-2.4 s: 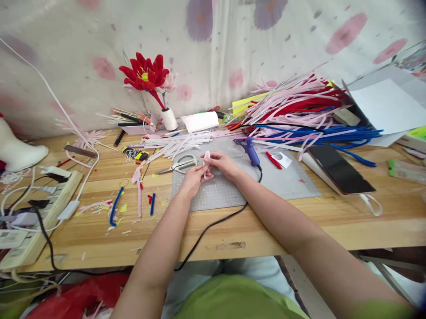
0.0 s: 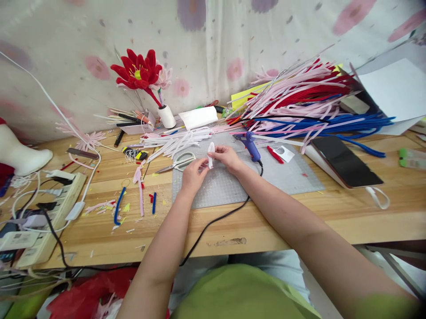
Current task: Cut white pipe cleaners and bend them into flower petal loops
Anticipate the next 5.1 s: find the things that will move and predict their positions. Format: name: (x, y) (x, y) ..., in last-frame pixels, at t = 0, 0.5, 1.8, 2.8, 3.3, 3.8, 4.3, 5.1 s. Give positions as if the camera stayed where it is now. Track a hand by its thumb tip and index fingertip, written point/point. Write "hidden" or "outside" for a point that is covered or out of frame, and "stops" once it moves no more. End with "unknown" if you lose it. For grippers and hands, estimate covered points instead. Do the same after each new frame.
white pipe cleaner petal loop: (210, 154) (210, 152) (206, 150) (207, 147) (207, 145) (208, 149) (208, 148) (209, 152)
left hand: (210, 168)/(211, 160) (205, 157)/(206, 159) (205, 157)/(209, 159) (209, 150)/(211, 150) (207, 150)/(207, 148) (209, 153)/(208, 154) (212, 154)/(209, 154) (214, 158)/(214, 159)
right hand: (207, 154)/(211, 154) (206, 153)/(209, 154) (202, 151)/(201, 157) (207, 147)/(209, 151) (206, 149)/(210, 151) (208, 153)/(210, 152) (209, 150)/(210, 150) (208, 149)/(208, 147)

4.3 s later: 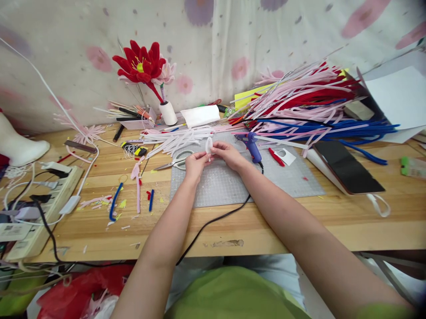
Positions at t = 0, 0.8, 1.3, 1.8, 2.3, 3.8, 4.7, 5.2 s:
left hand: (213, 153)/(209, 153) (215, 157)/(214, 158) (211, 160)/(210, 163) (208, 156)/(209, 157) (205, 155)/(208, 157) (210, 156)/(210, 156) (211, 154)/(212, 157) (209, 153)/(207, 154)
right hand: (210, 149)/(211, 149) (209, 148)/(209, 146) (208, 152)/(206, 149) (208, 152)/(206, 147) (209, 155)/(209, 159) (207, 150)/(213, 153) stops

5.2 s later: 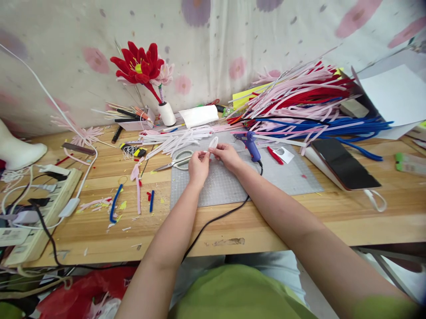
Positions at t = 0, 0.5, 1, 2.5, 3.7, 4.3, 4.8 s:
white pipe cleaner petal loop: (213, 145) (215, 143) (214, 144) (211, 149) (212, 147) (212, 145) (200, 145)
left hand: (208, 152)/(207, 154) (207, 149)/(209, 148) (209, 150)/(209, 149) (214, 158)/(214, 160) (210, 154)/(211, 156) (211, 153)/(211, 155) (201, 151)/(201, 152)

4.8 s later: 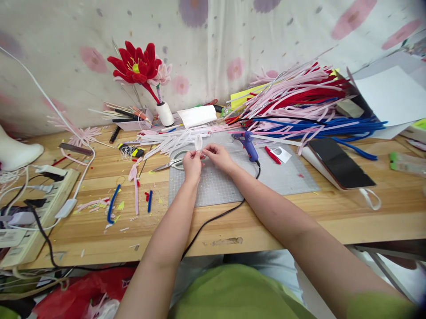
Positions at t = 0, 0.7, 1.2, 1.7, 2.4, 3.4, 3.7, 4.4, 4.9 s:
white pipe cleaner petal loop: (198, 145) (210, 146) (212, 144) (210, 147) (216, 143) (210, 146) (210, 148) (208, 159) (206, 157)
left hand: (199, 151)/(200, 152) (210, 155)/(207, 153) (208, 153)/(209, 155) (209, 157)/(210, 158) (211, 151)/(210, 151) (212, 155)/(212, 157) (211, 157)/(211, 159) (213, 162)/(213, 164) (208, 159)/(211, 159)
right hand: (202, 150)/(204, 154) (205, 147)/(209, 151) (206, 147)/(212, 151) (207, 153)/(208, 154) (211, 143)/(214, 148) (207, 152)/(210, 153) (206, 153)/(207, 153) (207, 150)/(209, 153) (205, 151)/(205, 152)

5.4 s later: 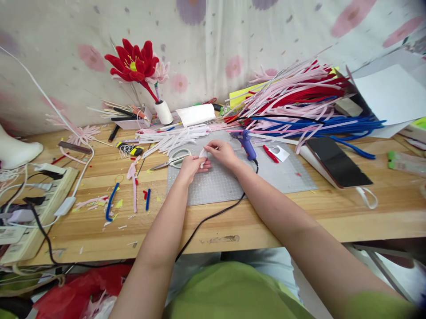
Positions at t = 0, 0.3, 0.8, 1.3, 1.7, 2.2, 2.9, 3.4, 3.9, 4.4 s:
white pipe cleaner petal loop: (203, 156) (203, 155) (203, 156) (203, 156) (203, 156) (198, 153) (193, 153) (192, 153) (203, 152) (207, 153)
left hand: (206, 158)/(208, 160) (205, 155)/(204, 158) (206, 157)/(206, 158) (204, 157)/(205, 159) (205, 156)/(205, 159) (201, 149)/(196, 154) (205, 146)/(204, 154) (204, 147)/(202, 153) (198, 147)/(196, 150) (208, 156)/(209, 159)

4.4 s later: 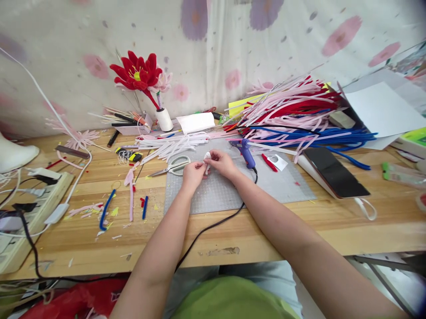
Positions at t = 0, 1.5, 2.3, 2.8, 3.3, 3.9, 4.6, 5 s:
left hand: (208, 163)/(208, 167) (202, 163)/(202, 164) (202, 163)/(203, 164) (204, 162)/(203, 164) (204, 162)/(204, 163) (200, 159)/(201, 161) (200, 160)/(201, 164) (205, 160)/(206, 162)
right hand: (204, 159)/(208, 160) (203, 162)/(201, 158) (202, 161)/(203, 155) (204, 163)/(203, 156) (203, 159)/(204, 153) stops

